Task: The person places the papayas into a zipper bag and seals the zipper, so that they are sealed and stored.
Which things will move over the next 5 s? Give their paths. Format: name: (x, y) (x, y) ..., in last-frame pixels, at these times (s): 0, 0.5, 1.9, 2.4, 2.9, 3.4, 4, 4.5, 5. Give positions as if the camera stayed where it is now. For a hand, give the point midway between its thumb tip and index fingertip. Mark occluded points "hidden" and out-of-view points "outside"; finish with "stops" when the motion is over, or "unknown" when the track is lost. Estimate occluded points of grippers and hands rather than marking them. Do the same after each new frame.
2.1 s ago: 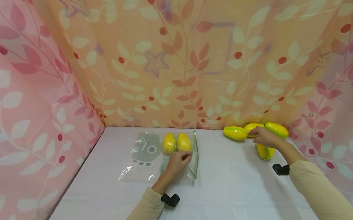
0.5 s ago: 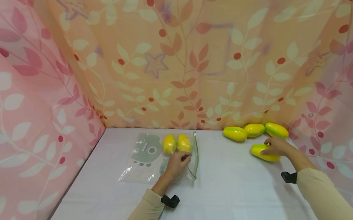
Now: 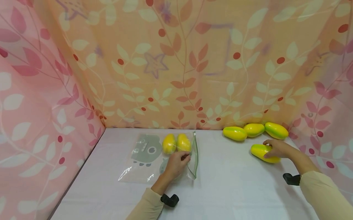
yellow-green papaya: (265, 153) (265, 154) (249, 151) (234, 150) (220, 150) (210, 151) (200, 150) (195, 150) (193, 146)
right hand: (264, 152) (265, 152) (249, 148) (233, 147) (219, 147) (209, 148) (200, 148) stops

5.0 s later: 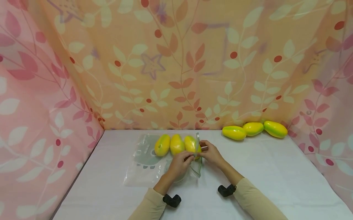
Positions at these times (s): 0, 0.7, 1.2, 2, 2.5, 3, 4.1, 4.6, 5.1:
yellow-green papaya: (192, 147) (188, 146) (184, 147) stops
right hand: (197, 149) (195, 150) (201, 148) (224, 133) (233, 130) (232, 131) (232, 132) (235, 135) (236, 139)

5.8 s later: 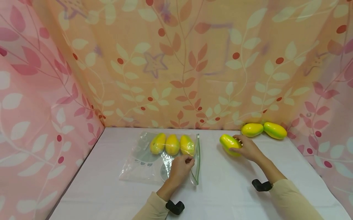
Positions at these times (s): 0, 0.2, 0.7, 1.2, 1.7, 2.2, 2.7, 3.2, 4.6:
yellow-green papaya: (231, 145) (229, 147) (224, 149) (216, 151) (207, 155) (203, 154) (197, 150) (193, 147) (186, 147)
right hand: (231, 143) (230, 144) (224, 146) (216, 148) (207, 152) (202, 151) (199, 149) (197, 150) (200, 152)

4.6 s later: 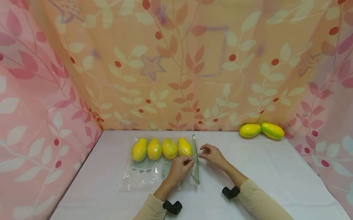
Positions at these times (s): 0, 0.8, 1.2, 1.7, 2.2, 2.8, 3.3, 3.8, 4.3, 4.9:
yellow-green papaya: (250, 130) (250, 130) (250, 130) (250, 130) (249, 130) (249, 130) (250, 130) (250, 130) (249, 132) (246, 136)
right hand: (199, 153) (214, 142) (227, 133) (244, 127) (250, 126) (255, 124) (255, 128) (255, 130) (253, 131) (250, 136)

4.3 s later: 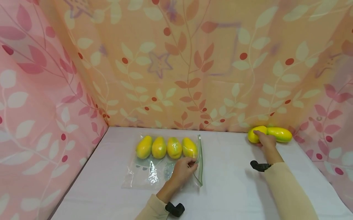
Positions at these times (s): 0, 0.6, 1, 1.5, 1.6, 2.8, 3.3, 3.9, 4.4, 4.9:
yellow-green papaya: (258, 134) (254, 139) (248, 142) (240, 149) (236, 150) (210, 173) (203, 170) (200, 168) (195, 168) (185, 169)
right hand: (262, 133) (258, 139) (253, 142) (243, 148) (239, 150) (210, 173) (206, 167) (209, 167) (201, 168) (202, 166)

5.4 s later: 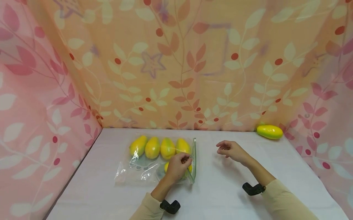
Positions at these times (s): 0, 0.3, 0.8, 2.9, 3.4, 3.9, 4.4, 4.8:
right hand: (216, 150) (226, 142) (236, 136) unknown

